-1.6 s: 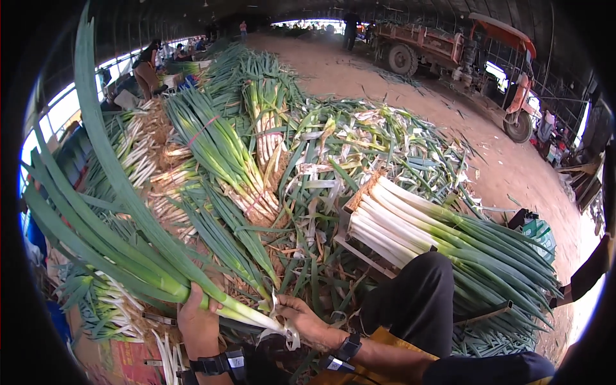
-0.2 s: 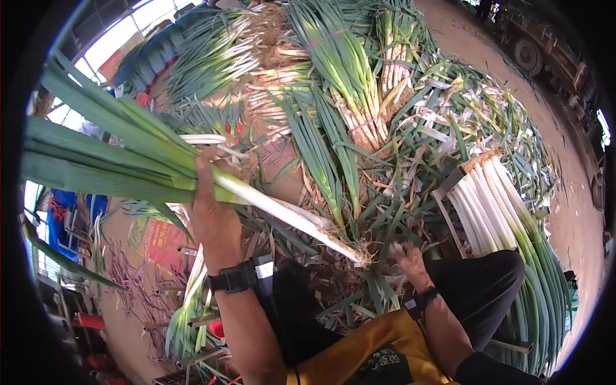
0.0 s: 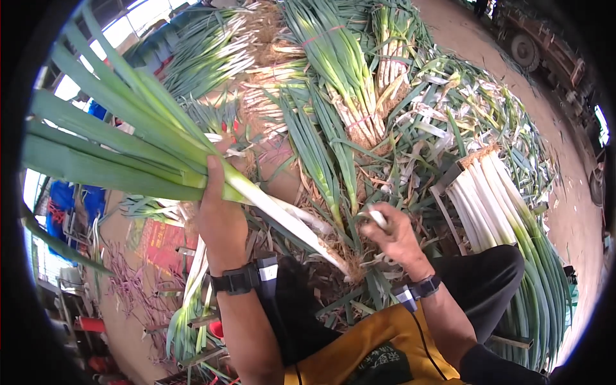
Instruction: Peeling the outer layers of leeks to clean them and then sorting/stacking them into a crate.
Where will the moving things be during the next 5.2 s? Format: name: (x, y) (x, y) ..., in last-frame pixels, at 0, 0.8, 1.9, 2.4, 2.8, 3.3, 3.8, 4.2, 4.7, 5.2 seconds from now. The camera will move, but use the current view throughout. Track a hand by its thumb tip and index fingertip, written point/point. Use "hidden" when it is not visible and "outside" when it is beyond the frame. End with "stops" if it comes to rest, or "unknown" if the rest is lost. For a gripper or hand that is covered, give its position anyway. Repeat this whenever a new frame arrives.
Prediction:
pair of leeks: (204, 171) (262, 172) (261, 178) (220, 173) (202, 177) (221, 172) (220, 174) (207, 171) (228, 182) (242, 170)
crumpled leek skin scraps: (375, 218) (326, 249) (351, 233) (387, 263) (388, 240) (343, 246) (387, 273) (393, 250) (377, 222) (374, 259)
left hand: (209, 158)/(223, 146) (270, 163)/(272, 144) (265, 163)/(269, 143) (211, 156)/(222, 144) (187, 160)/(200, 147) (217, 155)/(221, 146) (212, 157)/(220, 148) (210, 159)/(201, 150) (232, 147)/(229, 154) (246, 144)/(230, 139)
right hand: (364, 231)/(367, 217) (336, 265)/(328, 251) (354, 236)/(344, 228) (354, 299)/(359, 292) (375, 253)/(376, 244) (331, 260)/(340, 248) (361, 294)/(356, 280) (379, 264)/(385, 254) (356, 249)/(358, 232) (364, 273)/(362, 258)

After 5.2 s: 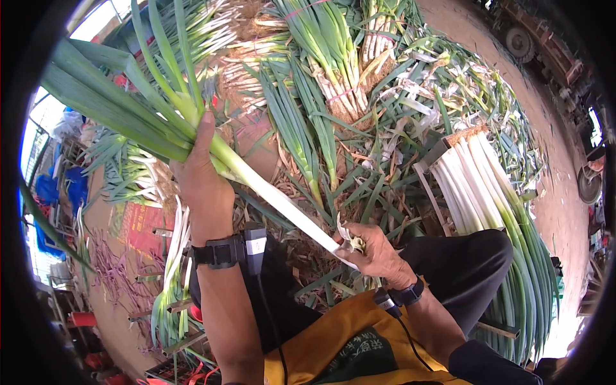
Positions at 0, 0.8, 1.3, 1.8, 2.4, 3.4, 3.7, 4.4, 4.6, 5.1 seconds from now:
pair of leeks: (207, 146) (194, 152) (168, 158) (175, 159) (186, 147) (200, 141) (211, 151) (179, 155) (173, 162) (171, 161)
crumpled leek skin scraps: (351, 241) (353, 249) (346, 290) (554, 29) hidden hidden hidden hidden hidden hidden
left hand: (210, 118)/(196, 114) (195, 136)/(183, 136) (166, 146)/(161, 132) (185, 158)/(170, 135) (186, 141)/(177, 122) (189, 125)/(198, 117) (185, 135)/(205, 122) (149, 138)/(165, 122) (141, 146)/(155, 130) (141, 155)/(154, 136)
right hand: (340, 256)/(339, 239) (337, 264)/(342, 256) (357, 295)/(350, 287) (469, 89)/(480, 55) (313, 384)/(293, 364) (368, 210)/(367, 198) (361, 230)/(359, 226) (392, 214)/(387, 212) (387, 212)/(387, 219) (338, 272)/(340, 261)

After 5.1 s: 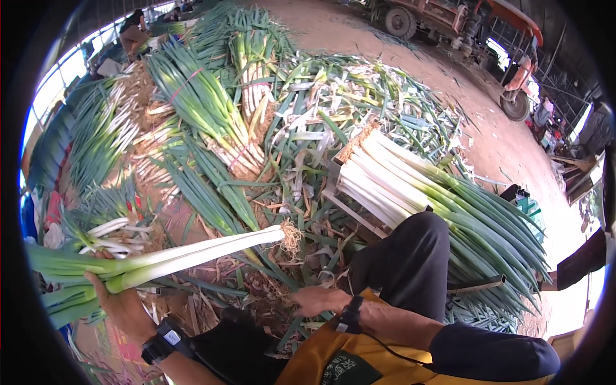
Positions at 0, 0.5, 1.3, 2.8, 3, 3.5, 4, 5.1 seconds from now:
pair of leeks: (116, 274) (168, 236) (325, 222) (477, 178) (450, 191) (446, 183) stops
left hand: (92, 277)/(96, 257) (128, 251)/(137, 218) (298, 247)/(291, 233) (297, 255)/(285, 232) (307, 253)/(297, 236) (378, 186)/(368, 170) (385, 184)/(377, 157) (386, 187)/(377, 162)
right hand: (297, 314)/(296, 303) (270, 183)/(246, 183) (334, 194)/(306, 198) (455, 180)/(455, 169) (428, 196)/(430, 186) (409, 191)/(414, 173) (405, 186)/(404, 173) (441, 217)/(441, 195)

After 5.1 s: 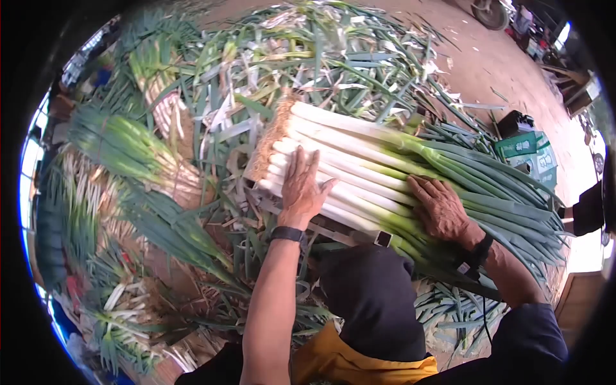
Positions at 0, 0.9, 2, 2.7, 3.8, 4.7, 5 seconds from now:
single thick leek: (183, 245) (183, 245) (164, 278) (151, 311) (138, 327) (141, 325) (162, 323)
green outer leek leaves: hidden hidden hidden hidden (277, 293) (155, 328) (150, 334)
left hand: (334, 181)/(315, 150) (172, 316)/(162, 307) (153, 326)/(146, 320) (122, 345)/(128, 324) (107, 354)/(115, 343) (107, 365)/(120, 354) (107, 357)/(108, 331)
right hand: (419, 210)/(414, 179) (230, 273)/(236, 267) (221, 337)/(230, 327) (181, 350)/(180, 337) (318, 312)/(320, 302) (182, 355)/(177, 348) (175, 368)/(172, 355)

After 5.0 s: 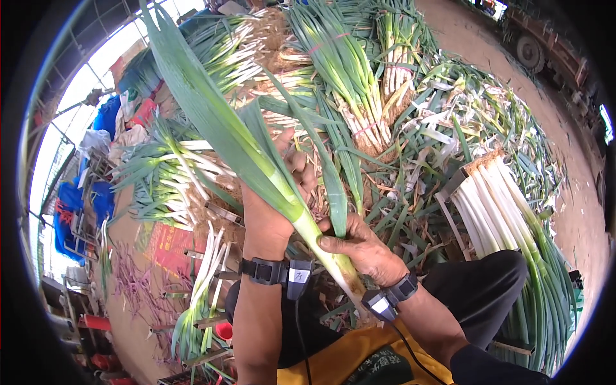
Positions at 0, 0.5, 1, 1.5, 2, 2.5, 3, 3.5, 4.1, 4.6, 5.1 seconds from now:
single thick leek: (284, 197) (299, 170) (279, 176) (221, 172) (254, 173) (281, 187) (274, 193) (282, 199) (287, 189) (267, 204) (218, 207)
green outer leek leaves: (334, 188) (351, 175) (398, 238) (392, 273) (506, 92) hidden hidden hidden hidden hidden hidden
pale leek sheath strip: hidden hidden hidden hidden hidden hidden hidden hidden (350, 240) (375, 236) (414, 240)
left hand: (235, 149)/(301, 135) (300, 162)/(315, 153) (277, 158)/(296, 160) (201, 150)/(234, 146) (225, 146)/(265, 143) (251, 149)/(292, 145) (251, 162)/(286, 156) (256, 161)/(291, 172) (245, 152)/(304, 174) (228, 161)/(275, 176) (171, 170)/(214, 170)
right hand: (318, 238)/(314, 227) (320, 225)/(322, 197) (342, 268)/(345, 263) (396, 306)/(403, 301) (486, 115)/(500, 105) (341, 268)/(331, 253) (336, 275)/(334, 269) (328, 270)/(319, 266) (358, 262)/(351, 264) (374, 260)/(373, 262) (414, 250)/(416, 251)

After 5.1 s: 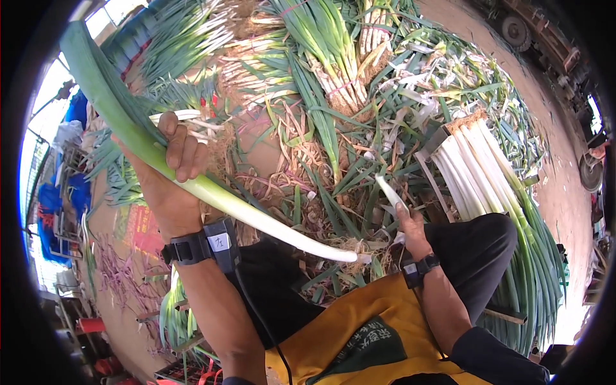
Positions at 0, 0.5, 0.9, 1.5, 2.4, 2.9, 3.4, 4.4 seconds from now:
single thick leek: (173, 168) (199, 158) (208, 155) (200, 160) (169, 172) (171, 177) (141, 188) (282, 122)
pale leek sheath strip: (395, 200) (323, 238) (331, 244) (372, 214) (409, 212) (382, 217) (447, 248) (395, 168)
left hand: (122, 133)/(167, 127) (145, 122)/(195, 123) (156, 117)/(204, 121) (183, 136)/(188, 128) (153, 155)/(160, 154) (143, 153)/(156, 143) (100, 185)/(115, 178) (255, 119)/(288, 98)
right hand: (395, 211)/(397, 213) (323, 262)/(327, 247) (330, 268)/(333, 256) (382, 257)/(370, 253) (411, 247)/(406, 218) (402, 236)/(395, 236) (449, 260)/(450, 269) (291, 131)/(279, 123)

